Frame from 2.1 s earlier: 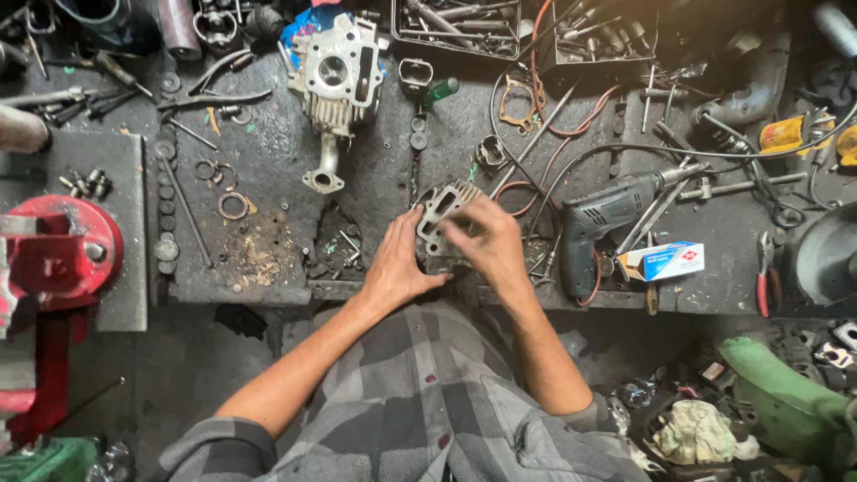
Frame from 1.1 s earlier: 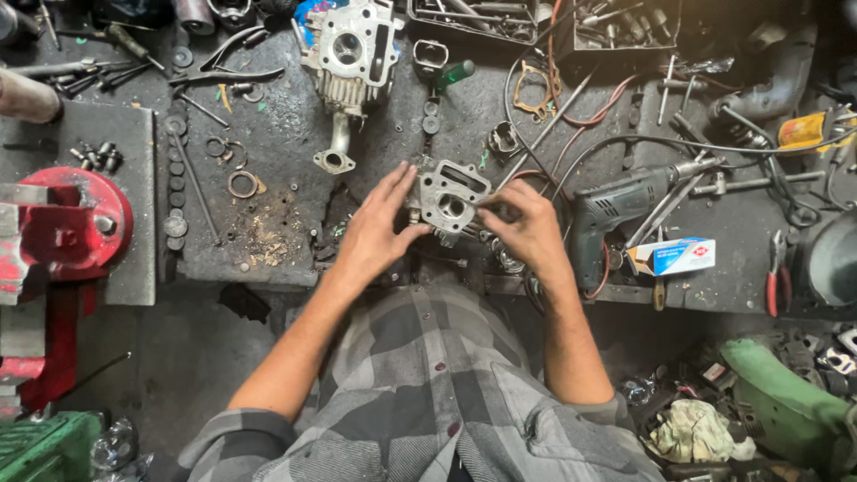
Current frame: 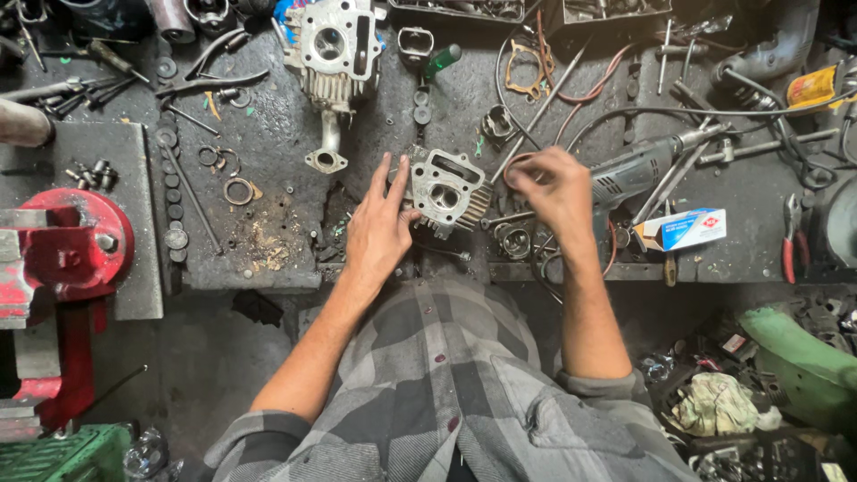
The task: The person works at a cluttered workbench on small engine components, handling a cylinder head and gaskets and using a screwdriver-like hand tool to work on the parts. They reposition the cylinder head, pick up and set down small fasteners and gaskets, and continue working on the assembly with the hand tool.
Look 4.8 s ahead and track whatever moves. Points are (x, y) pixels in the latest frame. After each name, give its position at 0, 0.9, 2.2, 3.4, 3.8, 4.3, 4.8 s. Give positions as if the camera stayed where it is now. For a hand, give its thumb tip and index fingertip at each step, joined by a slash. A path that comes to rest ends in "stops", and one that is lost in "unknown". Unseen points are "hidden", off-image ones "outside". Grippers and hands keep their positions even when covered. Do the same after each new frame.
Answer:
small thin metal scraper tool: (513, 170) (480, 191) (489, 187) (488, 193) stops
right hand: (512, 176)/(516, 165) (484, 201)/(485, 188) (492, 194)/(497, 183) stops

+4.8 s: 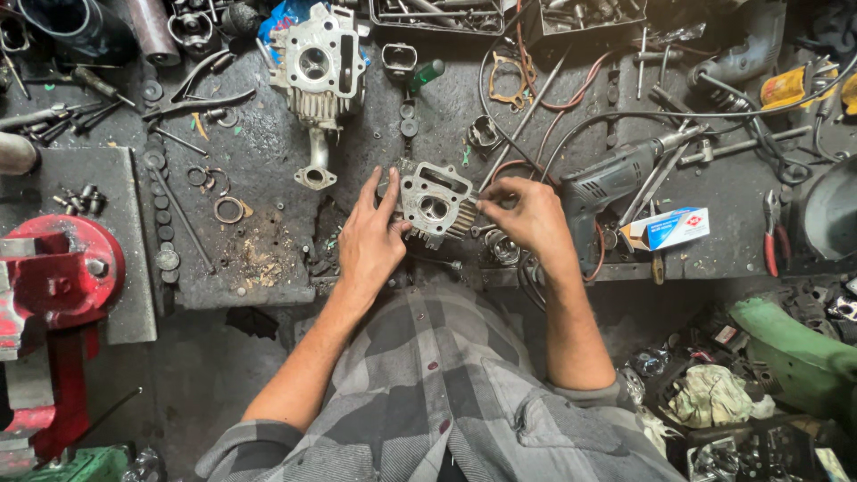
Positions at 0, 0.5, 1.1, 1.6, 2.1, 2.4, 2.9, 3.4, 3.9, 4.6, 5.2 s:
small finned aluminium cylinder head: (435, 201) (435, 201) (436, 200) (435, 197) (424, 191) stops
small thin metal scraper tool: (475, 201) (476, 200) (487, 181) (484, 191) (478, 225) (478, 225) (476, 226) (474, 209) stops
left hand: (405, 224)/(395, 167) (405, 225)/(395, 168) (408, 226)/(396, 170) (392, 196)/(406, 149) (480, 223)/(460, 156) (473, 227)/(460, 161) (471, 225)/(465, 185) (470, 212)/(463, 175) (465, 214)/(467, 155) (472, 208)/(468, 162) (474, 205)/(466, 161)
right hand: (478, 207)/(485, 196) (481, 205)/(487, 194) (488, 188)/(494, 174) (487, 209)/(489, 184) (469, 237)/(480, 225) (467, 236)/(479, 230) (468, 232)/(481, 230) (472, 222)/(487, 222) (463, 224)/(474, 218) (470, 222)/(486, 218) (472, 216)/(485, 207)

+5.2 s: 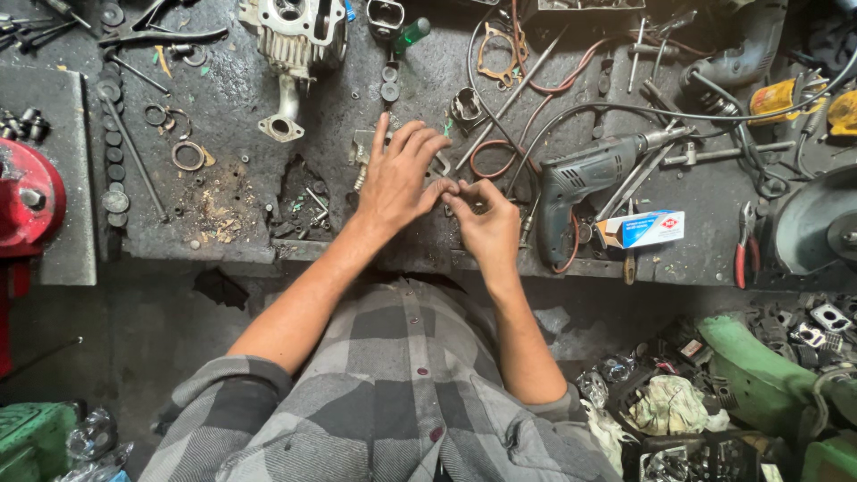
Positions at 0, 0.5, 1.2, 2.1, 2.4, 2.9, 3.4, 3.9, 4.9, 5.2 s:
small thin metal scraper tool: (453, 189) (462, 182) (474, 188) (467, 191) (471, 195) (467, 177) (460, 185) (493, 154) (428, 212) (439, 205)
left hand: (452, 183)/(448, 136) (459, 174)/(449, 134) (473, 185)/(447, 121) (467, 190)/(442, 127) (467, 194)/(449, 137) (471, 176)/(442, 119) (465, 187)/(440, 114) (451, 159)/(422, 117) (365, 214)/(403, 172) (430, 235)/(407, 171)
right hand: (449, 195)/(463, 187) (456, 187)/(470, 179) (470, 197)/(474, 186) (466, 201)/(475, 189) (470, 204)/(479, 193) (466, 188)/(476, 177) (457, 196)/(468, 188) (492, 166)/(498, 154) (437, 223)/(450, 210) (446, 216)/(462, 208)

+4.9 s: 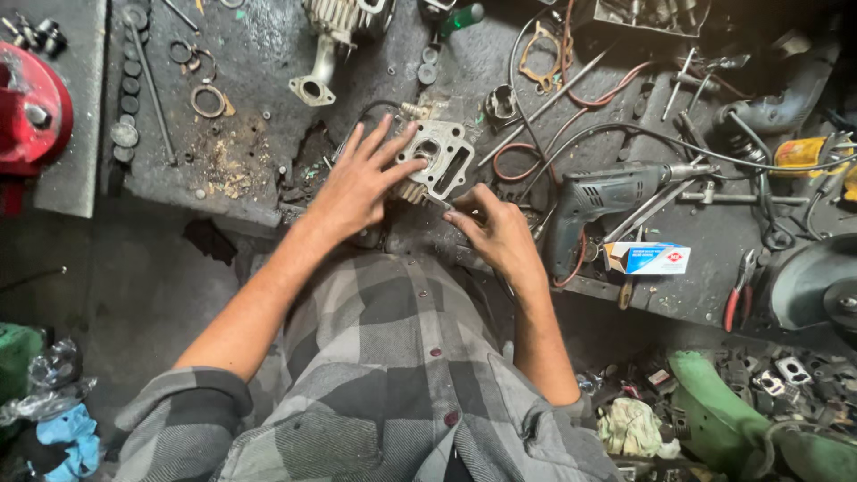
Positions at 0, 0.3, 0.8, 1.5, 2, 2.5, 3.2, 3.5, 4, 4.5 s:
left hand: (376, 193)/(422, 158) (439, 226)/(428, 158) (450, 201)/(431, 155) (451, 203)/(431, 164) (452, 210)/(426, 174) (450, 203)/(430, 170) (444, 213)/(432, 164) (445, 211)/(430, 165) (450, 207)/(424, 166) (453, 193)/(424, 169)

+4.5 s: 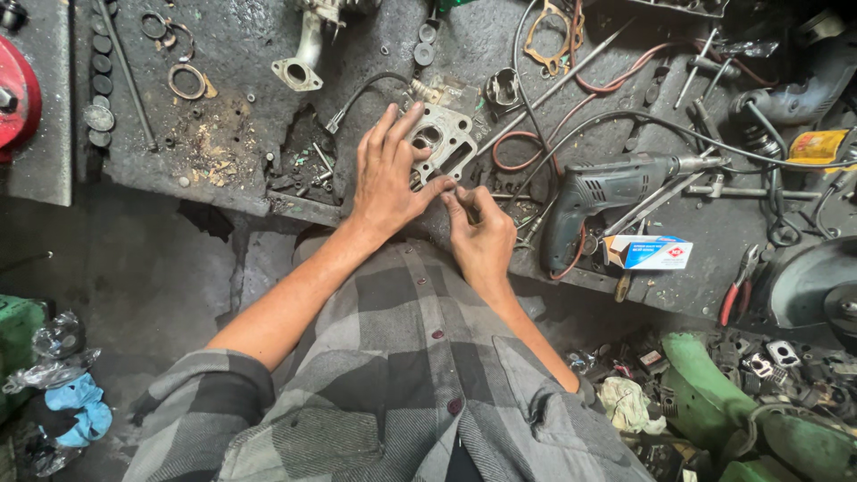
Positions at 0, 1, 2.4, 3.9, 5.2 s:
small thin metal scraper tool: (453, 189) (453, 185) (471, 169) (479, 164) (490, 167)
left hand: (450, 181)/(420, 155) (447, 180)/(416, 155) (468, 168)/(452, 95) (476, 162)/(462, 78) (483, 166)/(464, 80)
right hand: (447, 195)/(463, 202) (447, 191)/(466, 201) (465, 177)/(483, 188) (471, 169)/(487, 179) (482, 174)/(494, 182)

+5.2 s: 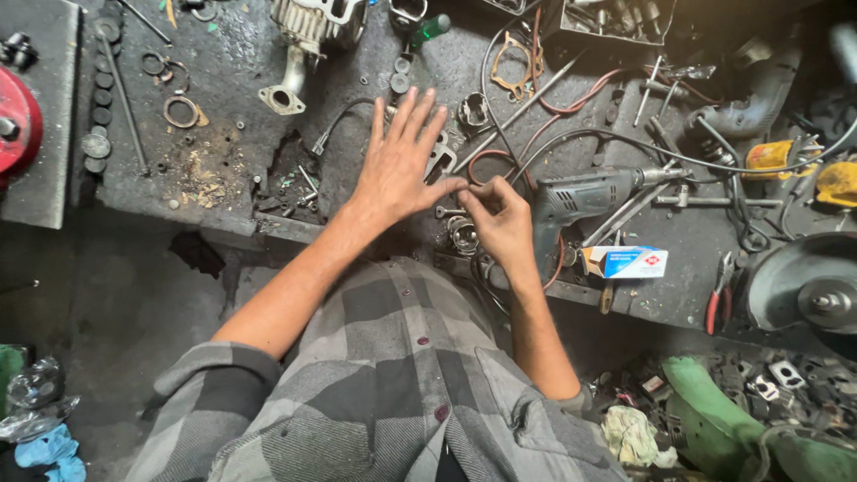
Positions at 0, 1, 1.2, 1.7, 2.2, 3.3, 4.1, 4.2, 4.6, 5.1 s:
small thin metal scraper tool: (469, 186) (466, 195) (466, 195) (467, 196) (470, 192) (480, 165) (477, 174) (477, 173) (483, 173) (467, 189)
left hand: (462, 185)/(439, 106) (461, 192)/(459, 137) (466, 192)/(461, 134) (464, 196)/(459, 137) (468, 191)/(458, 136) (485, 164)/(466, 108) (480, 168)/(466, 115) (479, 168)/(465, 118) (481, 166)/(461, 121) (461, 189)/(462, 120)
right hand: (461, 193)/(474, 200) (459, 201)/(473, 205) (459, 200)/(472, 202) (462, 203)/(474, 202) (463, 199)/(480, 199) (471, 175)/(492, 184) (470, 181)/(489, 186) (470, 182)/(490, 187) (476, 179)/(496, 187) (462, 197)/(480, 194)

